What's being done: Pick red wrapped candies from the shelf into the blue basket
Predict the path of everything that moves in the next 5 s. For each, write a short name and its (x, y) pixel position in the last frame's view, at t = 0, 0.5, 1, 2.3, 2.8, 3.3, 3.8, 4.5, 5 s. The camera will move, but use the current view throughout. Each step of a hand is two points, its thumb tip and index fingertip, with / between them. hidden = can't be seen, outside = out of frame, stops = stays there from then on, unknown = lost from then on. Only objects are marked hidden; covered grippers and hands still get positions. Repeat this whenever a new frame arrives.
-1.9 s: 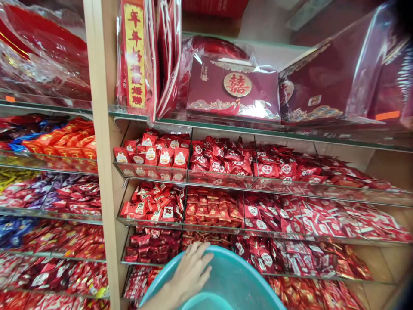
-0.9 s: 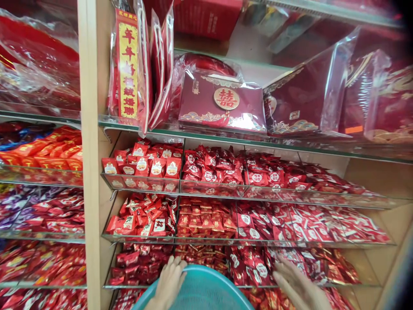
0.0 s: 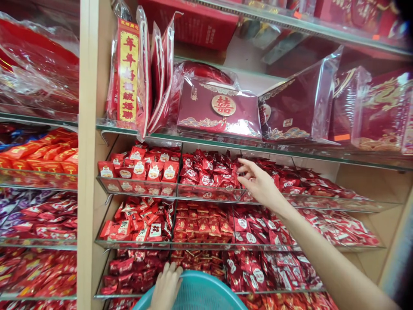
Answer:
blue plastic basket: (192, 296) (190, 294) (191, 302) (191, 298) (191, 293) (192, 295) (191, 297) (190, 305) outside
red wrapped candy: hidden hidden hidden hidden hidden (237, 167) (238, 167) (242, 182) outside
right hand: (238, 175)/(237, 170) (218, 172)/(220, 158) (218, 168)/(221, 154) unknown

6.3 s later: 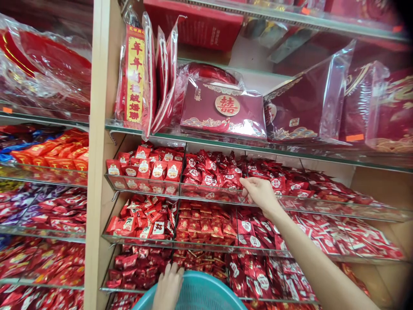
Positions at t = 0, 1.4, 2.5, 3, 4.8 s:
blue plastic basket: (192, 295) (190, 298) (191, 298) (192, 300) outside
right hand: (240, 178)/(241, 186) (244, 185)/(244, 189) (206, 289)/(209, 298) (240, 177)/(247, 167) unknown

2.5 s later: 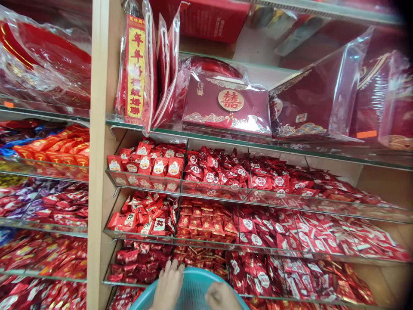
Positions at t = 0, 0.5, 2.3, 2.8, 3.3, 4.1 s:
blue plastic basket: (191, 294) (192, 295) outside (191, 302) (192, 297) (192, 296)
right hand: (206, 286)/(209, 294) (242, 175)/(250, 165) unknown

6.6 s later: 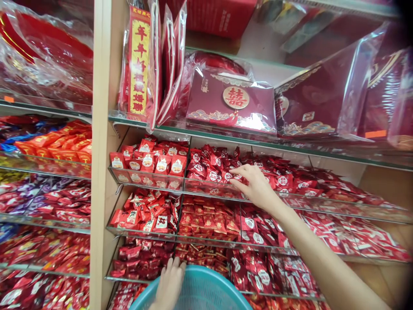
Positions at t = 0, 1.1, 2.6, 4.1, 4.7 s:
blue plastic basket: (192, 293) outside outside outside outside
red wrapped candy: (229, 177) (210, 295) outside outside outside
red wrapped candy: hidden hidden hidden (245, 175) outside
right hand: (232, 179)/(229, 173) (206, 283)/(203, 287) outside (257, 184)/(251, 175) (207, 309)/(201, 308)

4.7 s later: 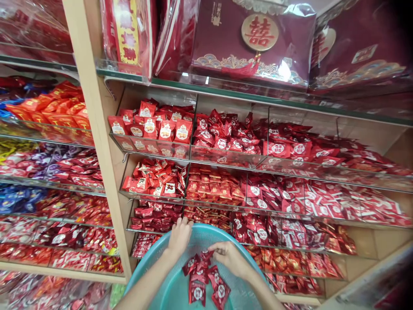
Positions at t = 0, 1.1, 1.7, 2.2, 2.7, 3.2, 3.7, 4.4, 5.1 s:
blue plastic basket: (199, 280) (199, 284) (197, 255) (197, 251) (197, 257) (201, 283) (201, 285) (197, 265) (197, 258)
red wrapped candy: (206, 257) (217, 266) stops
red wrapped candy: hidden hidden hidden (245, 142) (254, 134) (232, 219) (205, 270) (207, 278) (207, 278)
right hand: (211, 254)/(206, 252) (224, 267)/(221, 265) (252, 165)/(249, 162) (249, 146)/(237, 138) (247, 140)/(246, 136) (224, 219)/(219, 215) (217, 281)/(203, 266) (216, 232)/(209, 227) (227, 144)/(239, 139)

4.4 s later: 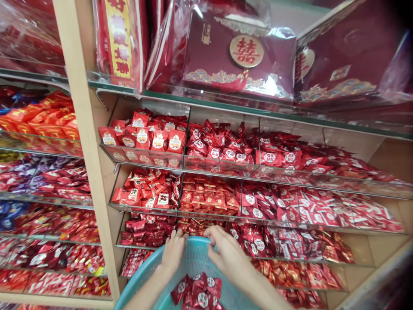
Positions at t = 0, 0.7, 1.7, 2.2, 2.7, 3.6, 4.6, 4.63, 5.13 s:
blue plastic basket: (192, 284) (192, 276) (191, 273) (195, 296) (196, 307) (192, 274) (196, 305) stops
red wrapped candy: hidden (227, 154) (236, 153) (250, 167) (197, 274) hidden (197, 282) (197, 282) hidden
red wrapped candy: hidden hidden hidden hidden hidden (235, 156) (200, 234) (200, 240) (210, 265)
right hand: (211, 247)/(204, 241) (221, 154)/(232, 149) (231, 149)/(239, 153) (248, 166)/(252, 168) (201, 280)/(200, 270) (228, 156)/(231, 154) (212, 232)/(216, 239) (211, 237)/(215, 245) (215, 260)/(220, 269)

